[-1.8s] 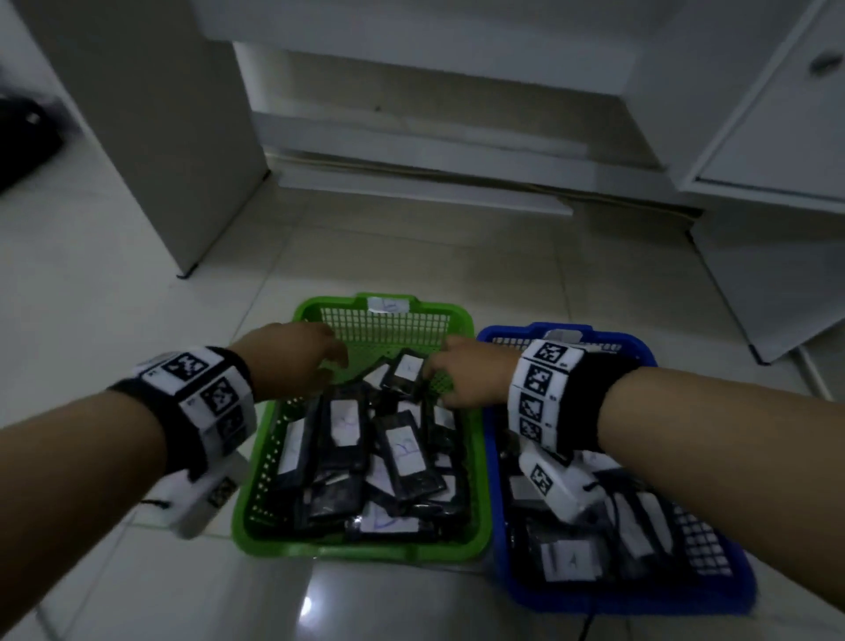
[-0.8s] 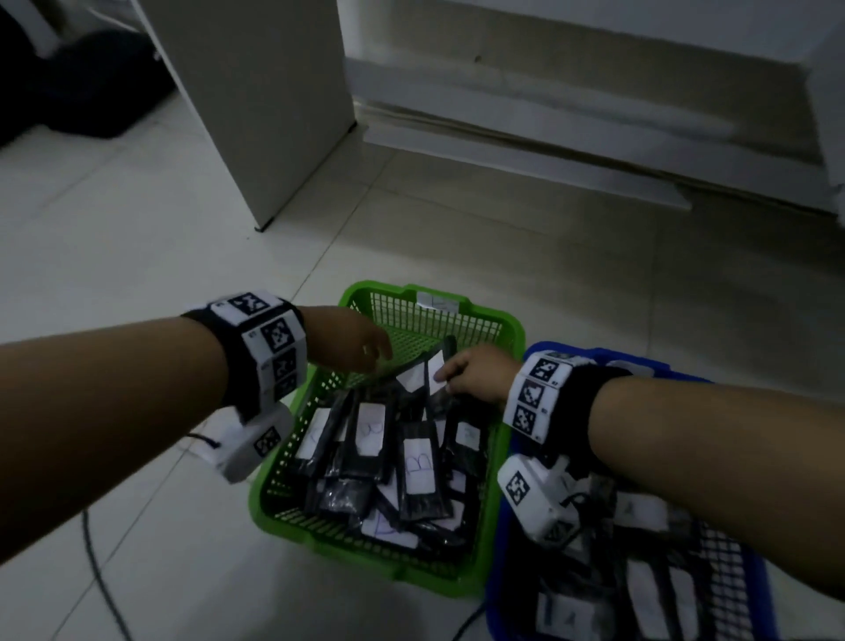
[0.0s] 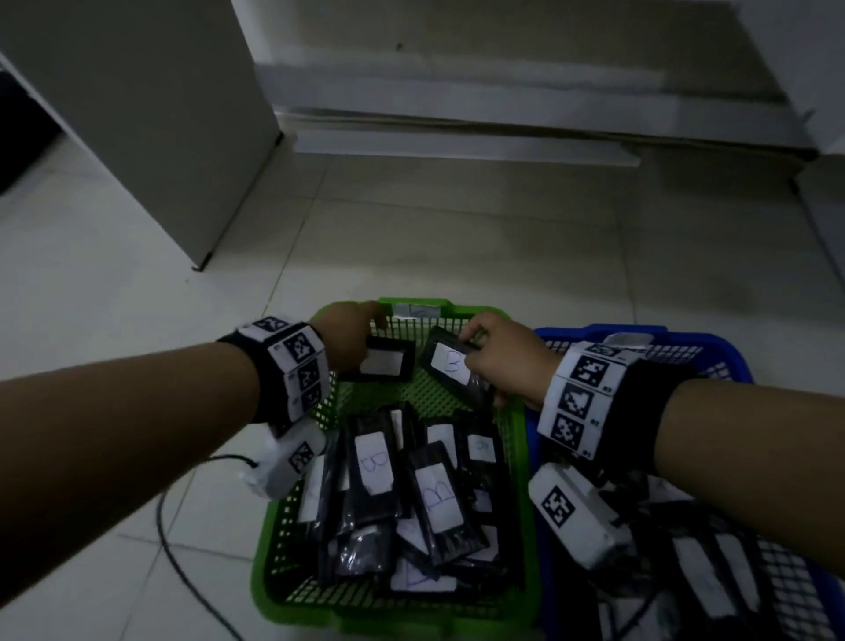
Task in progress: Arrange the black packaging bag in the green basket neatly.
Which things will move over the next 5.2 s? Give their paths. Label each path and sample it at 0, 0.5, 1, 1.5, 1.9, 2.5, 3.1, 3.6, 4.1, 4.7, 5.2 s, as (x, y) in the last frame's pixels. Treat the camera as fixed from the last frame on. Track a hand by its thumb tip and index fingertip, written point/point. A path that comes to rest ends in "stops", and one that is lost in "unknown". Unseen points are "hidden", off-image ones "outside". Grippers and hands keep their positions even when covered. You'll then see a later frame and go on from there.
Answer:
black bag labeled B: (453, 363) (414, 371) (441, 359) (433, 361) (432, 364) (433, 364) hidden hidden hidden hidden hidden
black bag labeled B: (375, 464) (375, 464) (375, 464) (375, 464) (375, 464) (366, 471) (374, 352) (383, 355) (373, 360) stops
black bag labeled B: (441, 440) (441, 440) (441, 440) (441, 440) (441, 440) (442, 440) (442, 363) (436, 354) (445, 357) stops
black bag with red B: (399, 426) (399, 426) (399, 426) (399, 426) (399, 426) (399, 426) (399, 426) (399, 426) (393, 424) (383, 436) (358, 388)
black bag labeled B: hidden hidden hidden hidden hidden hidden (434, 442) (434, 442) (433, 444) (421, 426) (396, 425)
left hand: (365, 353)/(381, 329) (346, 359)/(367, 333) (358, 367)/(363, 351) (364, 382)/(381, 378) (351, 394)/(384, 380) (382, 436)/(382, 412) (355, 357)/(356, 335) (352, 395)/(387, 374) (391, 432)/(405, 381) (373, 435)/(381, 408) (353, 363)/(354, 356)
right hand: (468, 361)/(462, 341) (439, 370)/(417, 347) (470, 356)/(445, 336) (456, 390)/(422, 370) (457, 400)/(436, 377) (430, 411)/(440, 398) (473, 363)/(462, 357) (453, 379)/(431, 357) (430, 461)/(433, 420) (414, 403)/(405, 378) (403, 395)/(400, 358)

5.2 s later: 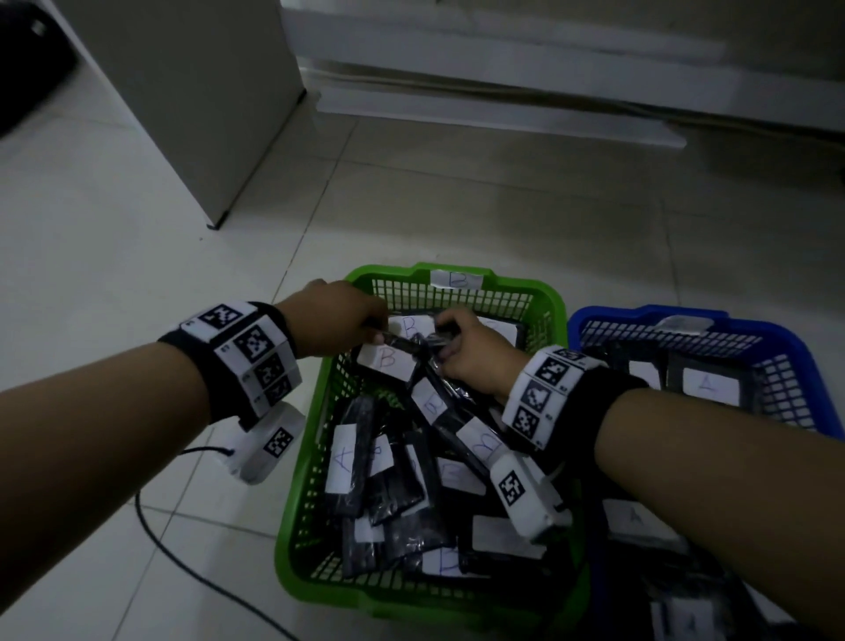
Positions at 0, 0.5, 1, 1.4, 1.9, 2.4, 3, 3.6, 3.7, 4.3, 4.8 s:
black bag labeled B: (482, 443) (482, 443) (482, 443) (482, 443) (482, 443) (482, 443) (450, 471) (455, 489) (469, 467) (473, 337) (473, 330)
black bag with red B: (389, 359) (388, 368) (385, 363) (399, 320) (413, 327) (409, 312) (390, 313) stops
black bag labeled B: (430, 400) (430, 405) (418, 396) (407, 383) (400, 379) (400, 379) (400, 379) (400, 379) hidden hidden hidden
black bag labeled B: (385, 465) (385, 465) (385, 465) (385, 465) (385, 465) (385, 465) (385, 465) (401, 451) (399, 412) (411, 375) (403, 372)
black bag with white label: (522, 419) (522, 419) (522, 419) (522, 419) (522, 419) (522, 419) (522, 419) (522, 419) (522, 419) (522, 419) (502, 423)
left hand: (386, 332)/(386, 325) (380, 342)/(381, 339) (385, 325)/(386, 325) (383, 294)/(390, 289) (388, 307)/(389, 294) (403, 334)/(394, 307) (416, 386)/(428, 371) (389, 449)/(411, 419) (403, 386)/(417, 371) (401, 381)/(420, 340) (413, 409)/(445, 387)
right hand: (438, 369)/(434, 331) (434, 395)/(403, 345) (437, 384)/(419, 353) (443, 382)/(429, 366) (453, 372)/(431, 366) (453, 358)/(434, 346) (442, 462)/(434, 417) (461, 518)/(461, 446) (484, 475)/(476, 412) (498, 340)/(478, 323) (478, 413)/(495, 385)

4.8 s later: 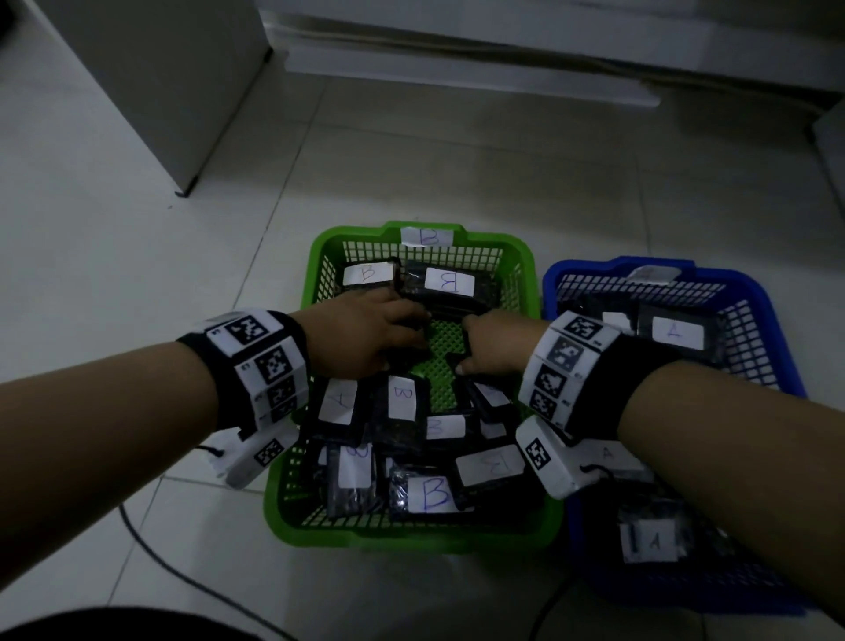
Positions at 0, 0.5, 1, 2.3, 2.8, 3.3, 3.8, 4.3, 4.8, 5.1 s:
black bag labeled A: (339, 400) (339, 400) hidden (369, 379) (391, 371) (400, 321) (399, 318) (371, 326) stops
black bag labeled B: (403, 398) (403, 399) (395, 419) (425, 324) (459, 321) (457, 321) (476, 325) stops
black bag with white label: (473, 357) (458, 365) (446, 335) hidden hidden hidden hidden hidden hidden hidden
black bag labeled B: (354, 469) (354, 469) (354, 469) (354, 469) (354, 469) (354, 469) (354, 469) (368, 460) (356, 457) (362, 450)
black bag labeled B: (445, 427) (445, 427) (445, 427) (445, 427) (445, 427) (445, 427) (422, 397) (424, 403) (421, 399) (420, 394)
left hand: (396, 363)/(427, 342) (387, 435)/(418, 392) (378, 453)/(429, 406) (377, 420)/(368, 349) (374, 418)/(396, 360) (381, 353)/(389, 315) (390, 364)/(421, 347) (367, 452)/(394, 376) (349, 455)/(394, 385) (373, 440)/(408, 383)
right hand: (459, 366)/(476, 341) (462, 413)/(451, 347) (467, 360)/(444, 323) (446, 312)/(434, 300) (491, 305)/(482, 288) (473, 331)/(450, 327) (450, 395)/(429, 395) (440, 417)/(437, 370) (447, 388)/(443, 371) (453, 394)/(457, 387)

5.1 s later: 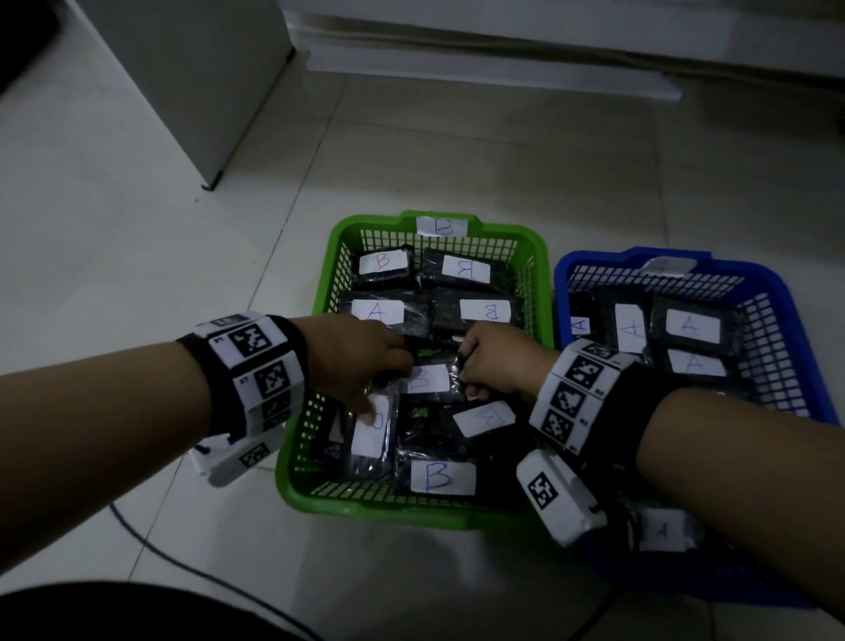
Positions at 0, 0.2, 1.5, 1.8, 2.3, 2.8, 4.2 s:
black bag labeled B: (371, 427) (382, 427) (388, 428) (388, 428) (388, 428) (378, 436) (384, 411)
black bag labeled B: (429, 379) (430, 380) (460, 374) (461, 383) (451, 381) (451, 373) hidden
left hand: (383, 421)/(418, 369) (402, 424)/(431, 396) (399, 390)/(430, 352) (406, 393)/(431, 390) (408, 396)/(435, 378) (391, 398)/(416, 383) (373, 461)/(419, 382)
right hand: (462, 380)/(466, 374) (457, 406)/(462, 357) (491, 354)/(490, 338) (484, 434)/(490, 398) (486, 434)/(473, 400) (470, 409)/(466, 378) (474, 446)/(434, 415)

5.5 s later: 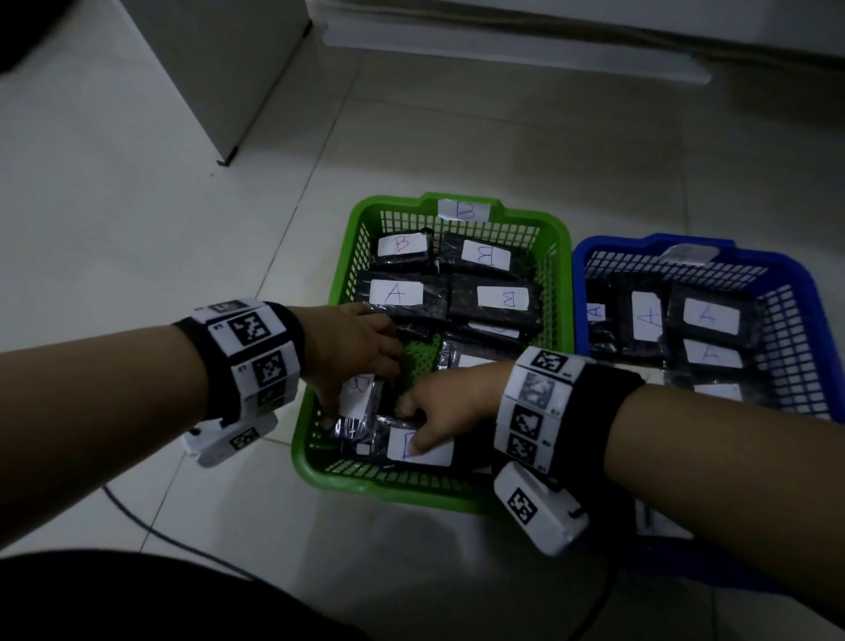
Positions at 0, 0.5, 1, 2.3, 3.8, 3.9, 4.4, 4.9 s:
black bag labeled B: (420, 445) (428, 438) (450, 360) (447, 374) (483, 449) (479, 443) (479, 458) (479, 458)
left hand: (336, 423)/(404, 375) (342, 422)/(408, 372) (350, 418)/(415, 378) (369, 378)/(402, 343) (412, 403)/(446, 392) (412, 395)/(447, 383) (433, 431)/(459, 433) (444, 424)/(453, 430)
right hand: (405, 447)/(413, 434) (412, 434)/(442, 429) (436, 352)/(467, 356) (436, 368)/(458, 374) (484, 441)/(458, 421) (478, 424)/(456, 410) (502, 370)/(486, 343) (510, 417)/(492, 427)

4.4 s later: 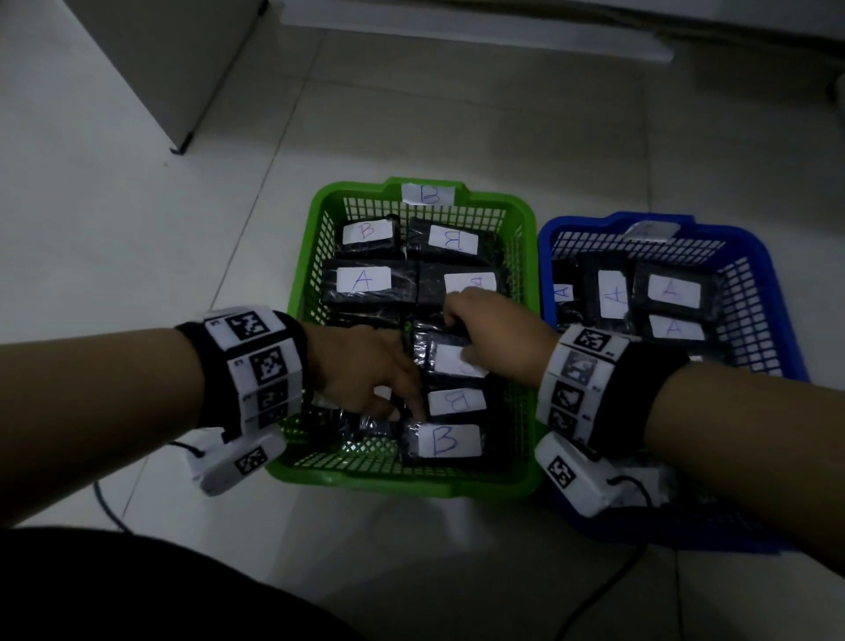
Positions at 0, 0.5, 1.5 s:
left hand: (401, 417)/(427, 418) (413, 410)/(424, 416) (389, 361)/(403, 356)
right hand: (470, 353)/(453, 328) (478, 400)/(462, 411) (451, 382)/(434, 381)

